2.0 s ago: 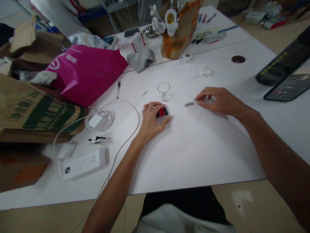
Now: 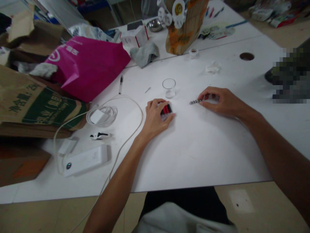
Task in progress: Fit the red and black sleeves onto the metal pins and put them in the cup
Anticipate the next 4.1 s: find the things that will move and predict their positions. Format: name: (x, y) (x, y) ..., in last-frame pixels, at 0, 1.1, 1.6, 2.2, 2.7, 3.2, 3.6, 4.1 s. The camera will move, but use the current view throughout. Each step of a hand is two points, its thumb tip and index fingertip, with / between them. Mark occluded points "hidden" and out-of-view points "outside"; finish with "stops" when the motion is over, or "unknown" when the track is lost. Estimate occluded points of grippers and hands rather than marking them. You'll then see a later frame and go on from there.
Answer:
left hand: (173, 115)/(171, 104) (172, 116)/(171, 103) (172, 116)/(171, 104) (172, 116)/(170, 103) (158, 99)/(156, 97) (131, 88)/(132, 109) (115, 94)/(130, 114) (123, 94)/(136, 115)
right hand: (200, 104)/(200, 102) (201, 103)/(200, 102) (199, 104)/(199, 102) (198, 104)/(199, 102) (203, 89)/(208, 92) unknown

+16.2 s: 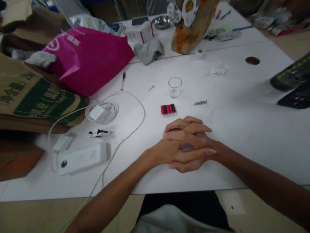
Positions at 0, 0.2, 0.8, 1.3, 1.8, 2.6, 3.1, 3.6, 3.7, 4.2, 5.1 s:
red sleeve: (162, 110) (162, 110) (162, 110) (162, 110) (162, 110) (158, 100) (160, 93) (176, 103) (177, 103) (178, 104) (179, 105)
small metal pin: (196, 104) (196, 104) (196, 104) (196, 104) (196, 104) (199, 94) (195, 96) (185, 100) (184, 100) (185, 103) hidden
left hand: (198, 160)/(202, 154) (203, 149)/(215, 136) (168, 104)/(164, 89) (164, 115)/(161, 102) (165, 119)/(165, 106) (164, 111)/(159, 97) (166, 104)/(161, 86) (172, 108)/(179, 102) (172, 109)/(179, 102) stops
right hand: (172, 173)/(161, 137) (174, 164)/(167, 128) (206, 92)/(207, 82) (197, 102)/(199, 97) (195, 106)/(196, 105) (198, 97)/(198, 95) (194, 100)/(194, 98) (187, 103)/(186, 98) (186, 104)/(185, 99) (184, 106)/(183, 102) (183, 108)/(184, 104)

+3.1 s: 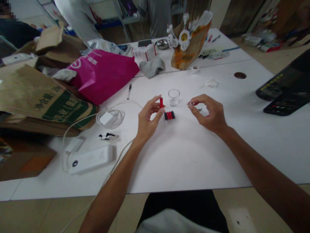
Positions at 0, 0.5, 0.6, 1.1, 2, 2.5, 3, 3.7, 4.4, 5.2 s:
red sleeve: (161, 102) (175, 110) (175, 110) (176, 111) stops
small metal pin: (189, 104) (181, 108) (181, 108) (181, 110) hidden hidden (182, 110) stops
left hand: (166, 111)/(162, 96) (171, 114)/(177, 109) (171, 115)/(177, 110) (174, 116)/(178, 110) (172, 116)/(178, 111) (173, 116)/(178, 111) (174, 115)/(177, 109) (174, 115)/(177, 111) (174, 115)/(174, 110) (174, 115)/(175, 114)
right hand: (190, 107)/(189, 106) (183, 110)/(183, 106) (183, 111)/(182, 107) (181, 113)/(181, 109) (181, 114)/(182, 111) (181, 113)/(182, 115) (181, 114)/(182, 110) (182, 114)/(182, 115) (184, 111)/(185, 114) (184, 112)/(184, 116)

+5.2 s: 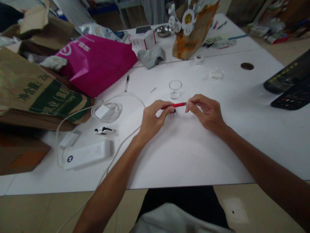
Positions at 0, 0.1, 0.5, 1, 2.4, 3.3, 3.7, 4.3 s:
red sleeve: (179, 105) (179, 104) (179, 105) (178, 105) (176, 78) (175, 87) (174, 89) (173, 90)
left hand: (176, 108)/(176, 107) (175, 108)/(176, 107) (176, 108)/(175, 106) (175, 110)/(175, 107) (167, 102)/(166, 100) (169, 104)/(169, 102) stops
right hand: (187, 105)/(187, 109) (187, 105)/(187, 109) (186, 104)/(187, 108) (185, 103)/(186, 107) (172, 78)/(177, 73) (173, 85)/(167, 82) (172, 85)/(168, 84) (172, 86)/(166, 86)

